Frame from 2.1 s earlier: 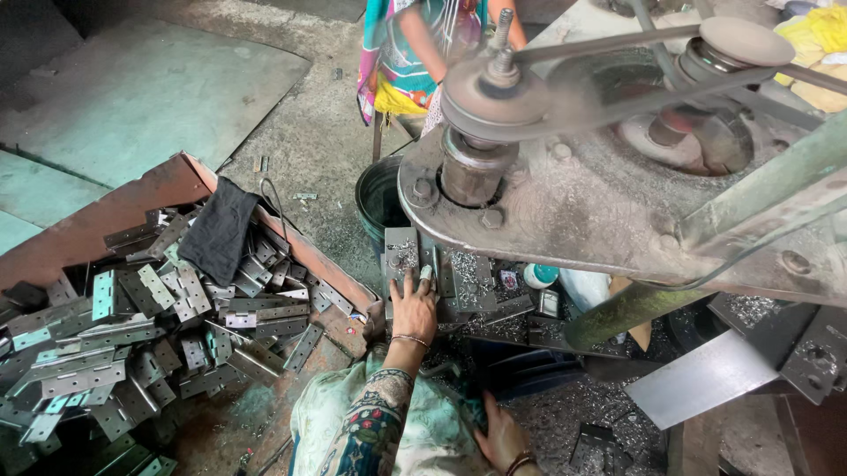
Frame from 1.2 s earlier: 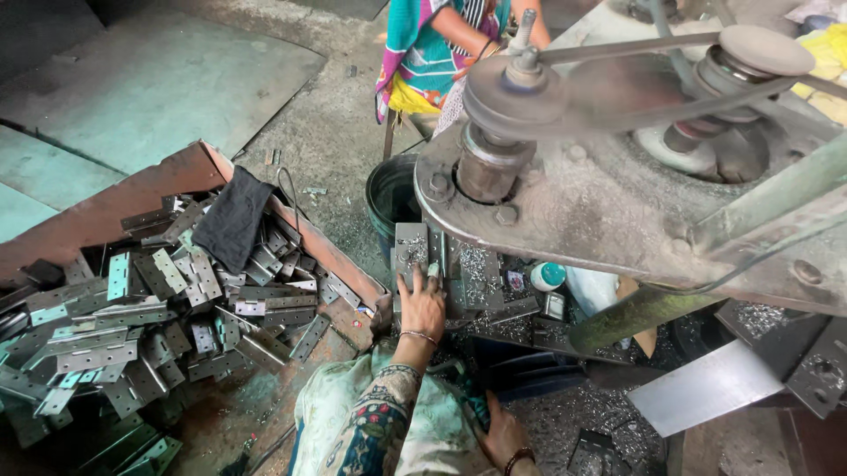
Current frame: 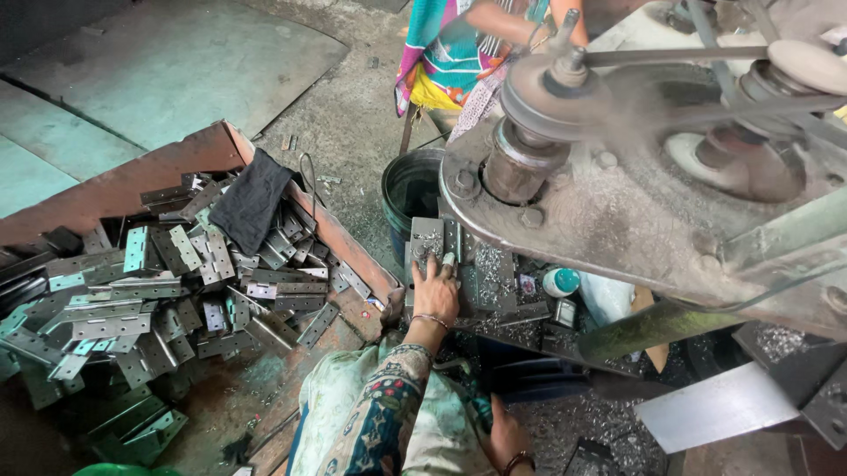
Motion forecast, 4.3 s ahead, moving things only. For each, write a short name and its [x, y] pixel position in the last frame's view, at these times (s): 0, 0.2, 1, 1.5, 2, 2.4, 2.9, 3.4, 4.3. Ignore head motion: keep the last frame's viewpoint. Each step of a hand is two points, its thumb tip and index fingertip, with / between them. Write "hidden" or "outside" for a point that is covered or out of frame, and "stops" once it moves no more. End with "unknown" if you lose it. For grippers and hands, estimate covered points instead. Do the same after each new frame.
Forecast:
metal lever with green-wrapped grip: [482, 410] [481, 400] [485, 389] [492, 387] [491, 391] [490, 392] [478, 383] stops
steel hinge: [318, 325] [318, 325] [308, 323] [309, 325] [312, 326] [308, 322] [321, 302] [449, 287] [447, 264]
left hand: [451, 291]/[451, 272] [446, 283]/[447, 266] [299, 349]/[300, 330] [310, 345]/[313, 328] [316, 354]/[306, 327] [315, 350]/[307, 323] [323, 316]/[307, 302] [456, 341]/[457, 322] [443, 305]/[442, 295]
right hand: [491, 423]/[491, 382] [487, 414]/[498, 377] [486, 411]/[498, 371] [493, 411]/[506, 368] [493, 412]/[508, 371] [492, 413]/[506, 371] [479, 405]/[496, 370] [476, 406]/[492, 365] [478, 411]/[495, 374]

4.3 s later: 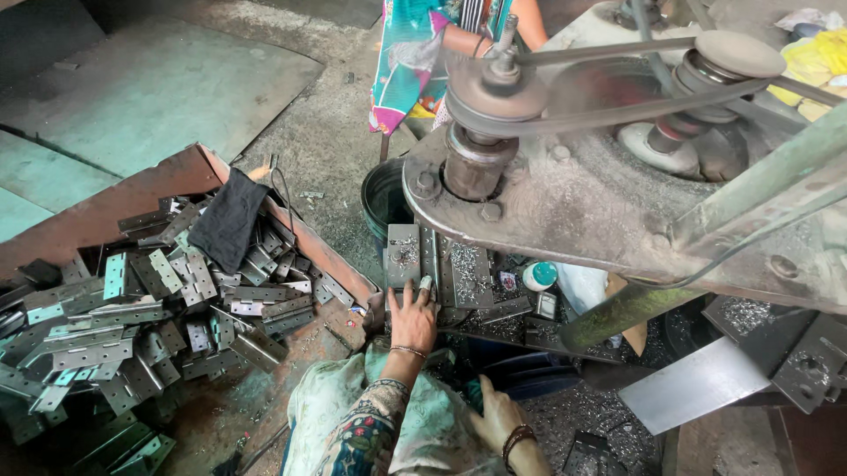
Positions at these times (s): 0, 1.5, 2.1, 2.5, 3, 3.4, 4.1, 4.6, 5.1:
steel hinge: [433, 271] [430, 253] [432, 250] [437, 289] [439, 330] [461, 299] [442, 289] [436, 282] [433, 271]
left hand: [432, 311]/[431, 302] [427, 281]/[425, 273] [429, 273]/[429, 263] [435, 322]/[429, 309] [440, 362]/[440, 335] [421, 312]/[419, 290] [443, 320]/[435, 314] [437, 315]/[432, 310] [436, 299]/[431, 300]
right hand: [473, 416]/[488, 377] [469, 422]/[483, 383] [471, 424]/[486, 387] [473, 402]/[489, 368] [475, 385]/[490, 358] [486, 317]/[494, 303] [469, 408]/[480, 366] [474, 424]/[485, 384] [473, 417]/[483, 380]

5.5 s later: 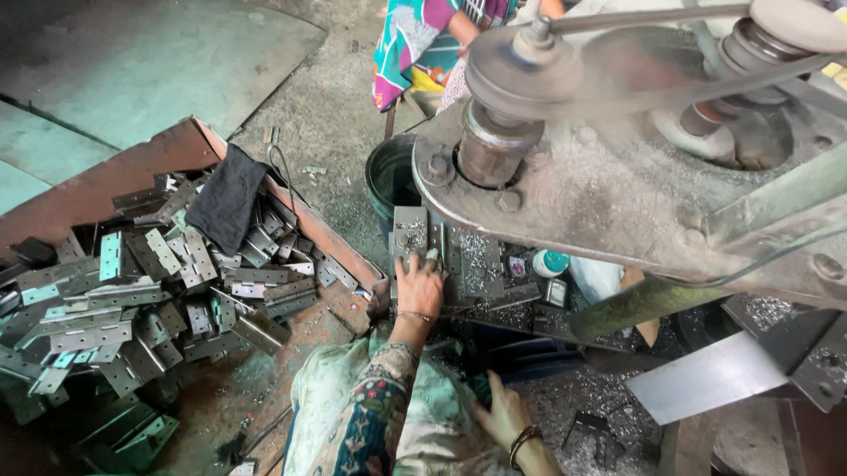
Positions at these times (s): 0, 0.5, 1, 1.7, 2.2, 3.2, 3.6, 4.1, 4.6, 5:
metal lever with green-wrapped grip: [480, 389] [482, 391] [485, 399] [486, 379] [481, 379] [488, 385] [484, 398] [480, 406] [482, 402] [488, 391]
steel hinge: [262, 332] [262, 332] [262, 332] [250, 340] [271, 339] [446, 269] [448, 258] [446, 251] [446, 244] [446, 243]
left hand: [439, 282]/[437, 280] [443, 282]/[437, 276] [446, 283]/[440, 268] [266, 357]/[231, 358] [285, 357]/[247, 348] [454, 313]/[450, 302] [447, 302]/[445, 290] [443, 291]/[443, 281] [443, 270]/[440, 263] [445, 274]/[442, 267]
right hand: [480, 405]/[495, 369] [478, 406]/[495, 370] [484, 417]/[500, 378] [488, 404]/[499, 363] [483, 402]/[496, 364] [482, 401]/[498, 362] [485, 425]/[499, 382] [479, 428]/[495, 386] [481, 418]/[495, 384] [487, 409]/[501, 375]

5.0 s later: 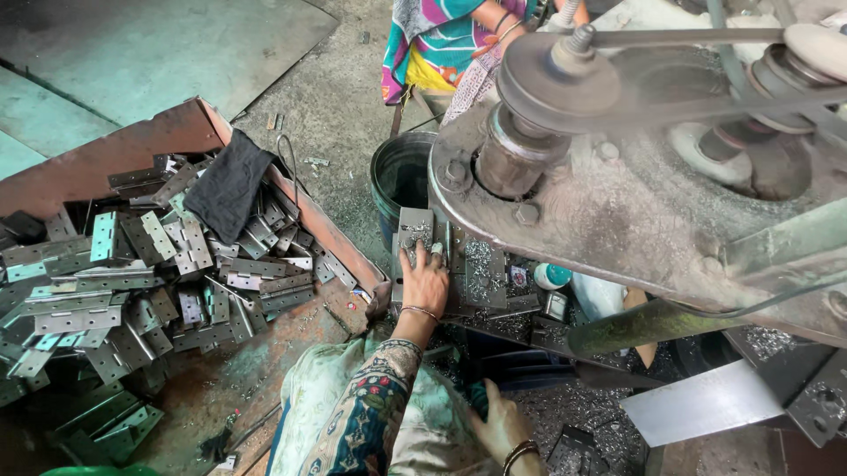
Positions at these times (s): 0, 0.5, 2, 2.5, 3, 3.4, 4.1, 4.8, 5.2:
metal lever with green-wrapped grip: [476, 398] [474, 397] [489, 410] [476, 404] [466, 398] [472, 399] [473, 396] [473, 402] [473, 410]
steel hinge: [446, 245] [444, 238] [490, 346] [453, 296] [449, 273] [449, 265] [451, 253] [449, 257] [449, 245]
left hand: [442, 277]/[439, 269] [443, 271]/[439, 266] [449, 352]/[456, 336] [448, 325]/[438, 303] [445, 304]/[438, 290] [445, 295]/[440, 282] [438, 289]/[438, 275] [443, 281]/[440, 270] [450, 285]/[447, 266]
right hand: [474, 417]/[491, 383] [470, 416]/[490, 385] [493, 355]/[509, 332] [459, 335]/[454, 307] [467, 418]/[479, 378] [471, 427]/[488, 382] [469, 416]/[490, 383] [470, 419]/[488, 384] [475, 426]/[489, 385]

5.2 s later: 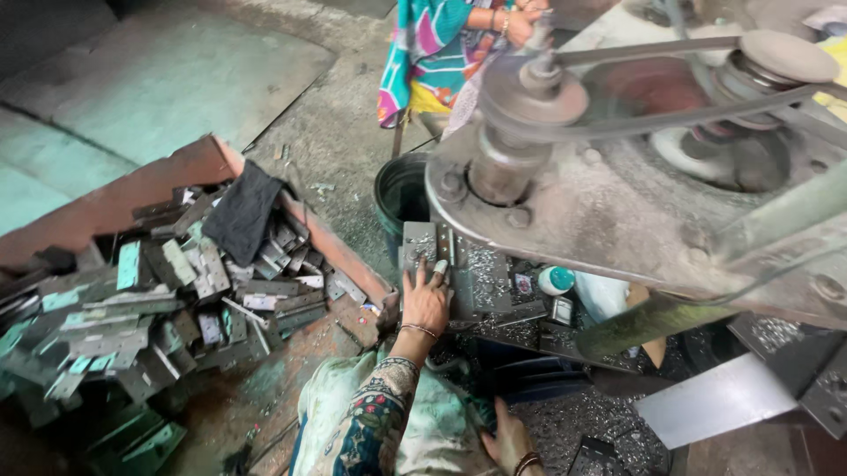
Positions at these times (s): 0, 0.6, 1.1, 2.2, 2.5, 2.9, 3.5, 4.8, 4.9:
metal lever with green-wrapped grip: [483, 414] [487, 396] [490, 397] [488, 395] [488, 391] [476, 407] [481, 414] [484, 406] [485, 394]
steel hinge: [302, 316] [287, 318] [299, 323] [452, 295] [454, 284] [447, 270] [449, 267] [448, 257] [449, 259]
left hand: [452, 290]/[448, 273] [296, 341]/[296, 323] [308, 341]/[309, 325] [461, 341]/[468, 315] [453, 323]/[447, 303] [451, 310]/[442, 296] [448, 299]/[446, 286] [445, 275]/[443, 268] [446, 285]/[444, 273]
right hand: [486, 430]/[498, 389] [488, 417]/[499, 375] [480, 400]/[495, 360] [482, 414]/[498, 374] [482, 411]/[499, 372] [479, 433]/[494, 392] [481, 425]/[497, 389] stops

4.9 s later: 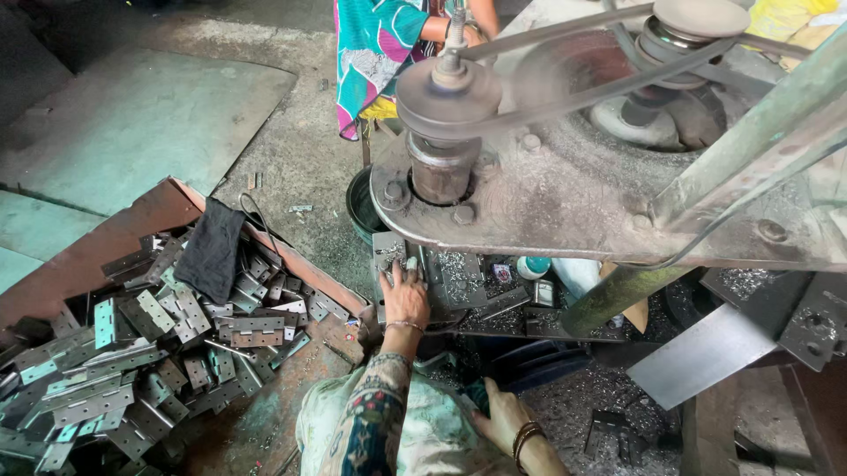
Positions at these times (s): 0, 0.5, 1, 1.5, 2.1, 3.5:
metal lever with green-wrapped grip: [476, 394] [478, 402] hidden hidden [485, 412] [484, 402]
steel hinge: [422, 266] [429, 328] [473, 317] [436, 306] [429, 293] [424, 262]
left hand: [423, 292]/[419, 280] [428, 362]/[429, 346] [443, 325]/[443, 312] [442, 332]/[431, 319] [426, 321]/[425, 308] [428, 294]/[424, 285]
right hand: [481, 420]/[494, 383] [473, 421]/[489, 386] [484, 329]/[489, 313] [459, 352]/[459, 323] [479, 426]/[491, 383] [486, 415]/[494, 378]

